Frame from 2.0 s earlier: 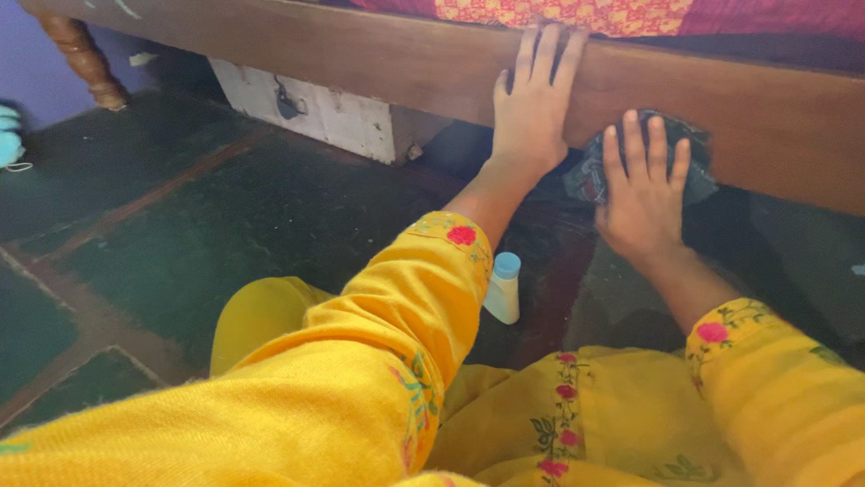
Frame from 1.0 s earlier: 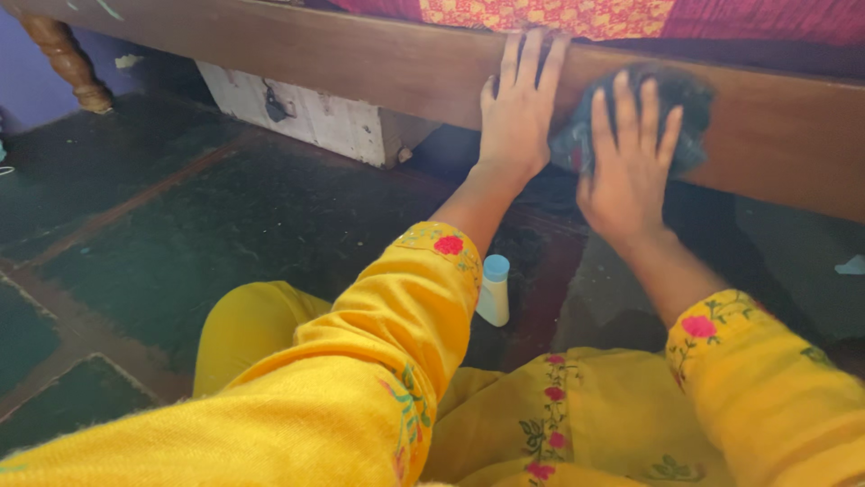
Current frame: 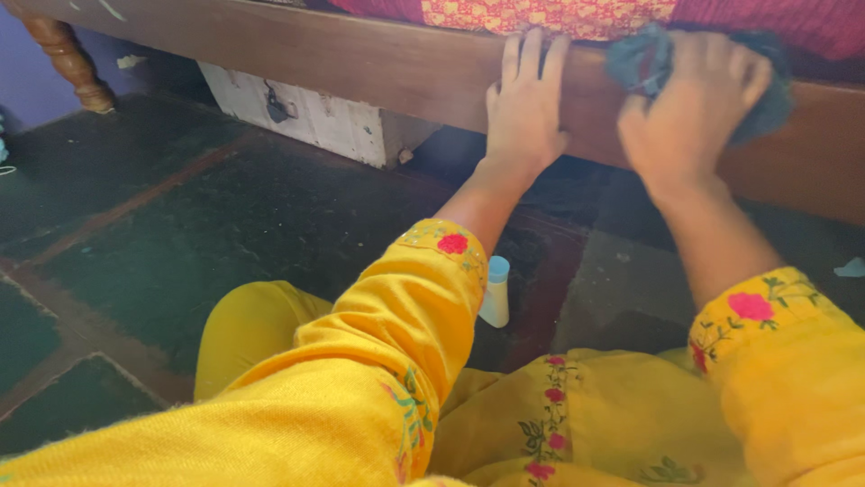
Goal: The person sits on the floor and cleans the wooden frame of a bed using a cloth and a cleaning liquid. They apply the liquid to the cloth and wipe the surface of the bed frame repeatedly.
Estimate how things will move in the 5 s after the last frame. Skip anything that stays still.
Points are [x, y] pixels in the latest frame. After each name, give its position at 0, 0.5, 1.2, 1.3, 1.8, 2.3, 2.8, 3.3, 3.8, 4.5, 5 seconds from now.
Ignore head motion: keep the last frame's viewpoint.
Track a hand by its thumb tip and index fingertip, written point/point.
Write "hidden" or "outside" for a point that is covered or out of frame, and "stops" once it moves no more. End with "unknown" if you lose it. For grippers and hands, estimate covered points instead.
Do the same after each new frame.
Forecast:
dark blue-grey cloth: [700, 78] [645, 78] [669, 87] [633, 102] [686, 126] [679, 143] [671, 171] [672, 158] [657, 143] [644, 179] [600, 122]
left hand: [562, 139]/[562, 41] [563, 120]/[566, 30] [563, 117]/[564, 34] [557, 114]/[569, 34] [543, 109]/[561, 30] [547, 119]/[564, 36] [541, 122]/[563, 36] [533, 124]/[562, 35] [537, 126]/[560, 33] [534, 112]/[562, 37] [537, 110]/[563, 37]
right hand: [650, 106]/[663, 56] [597, 124]/[607, 53] [617, 139]/[637, 54] [585, 149]/[599, 79] [645, 172]/[657, 96] [637, 184]/[656, 109] [631, 209]/[646, 146] [633, 202]/[641, 130] [614, 187]/[626, 120] [616, 222]/[601, 155] [569, 169]/[551, 108]

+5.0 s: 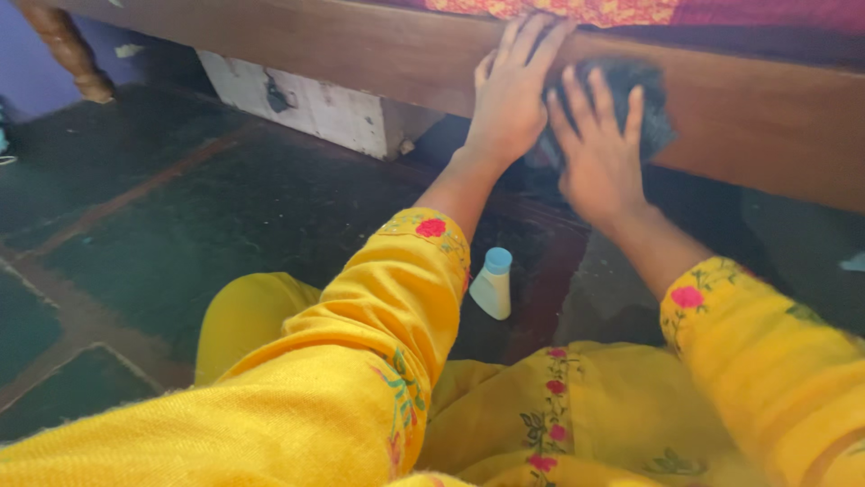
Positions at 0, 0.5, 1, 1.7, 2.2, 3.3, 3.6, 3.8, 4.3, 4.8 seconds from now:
dark blue-grey cloth: [604, 111] [775, 120] [793, 136] [573, 70] [501, 60] [465, 26] [416, 81] [485, 142] [439, 44] [454, 122]
left hand: [539, 99]/[567, 23] [530, 92]/[560, 23] [534, 100]/[555, 23] [523, 102]/[507, 78] [460, 48]/[454, 34] [487, 46]/[449, 1] [446, 96]/[413, 84] [466, 134]/[474, 137] [409, 30]/[391, 7] [463, 116]/[409, 98]
right hand: [572, 159]/[554, 96] [716, 156]/[767, 67] [747, 183]/[811, 102] [524, 135]/[515, 64] [582, 31]/[582, 27] [574, 47]/[579, 37] [575, 45]/[582, 36] [571, 49]/[580, 40] [580, 47]/[588, 35] [578, 48]/[588, 37]

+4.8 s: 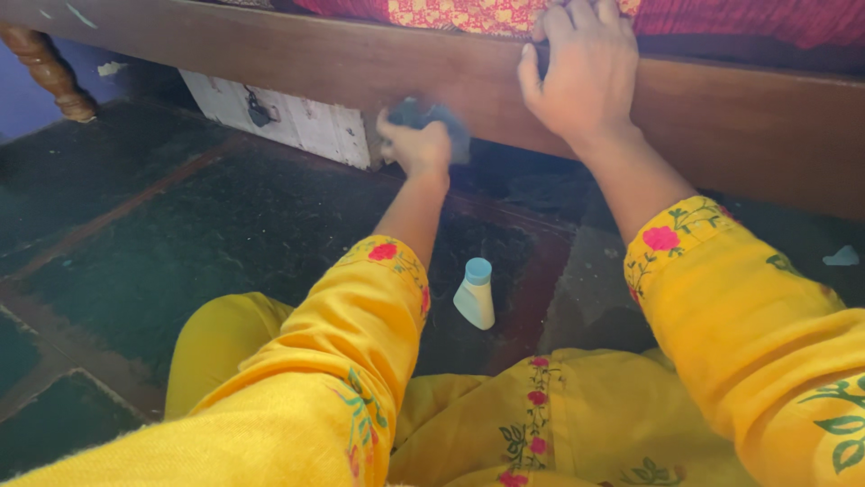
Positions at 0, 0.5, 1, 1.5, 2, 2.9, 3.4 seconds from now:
dark blue-grey cloth: [427, 130] [417, 55] [393, 70] [369, 97] [466, 72] [486, 72] [403, 56]
left hand: [435, 124]/[381, 107] [459, 104]/[449, 32] [431, 103]/[395, 27] [409, 127]/[369, 65] [492, 145]/[499, 56] [535, 123]/[512, 34] [448, 96]/[408, 21]

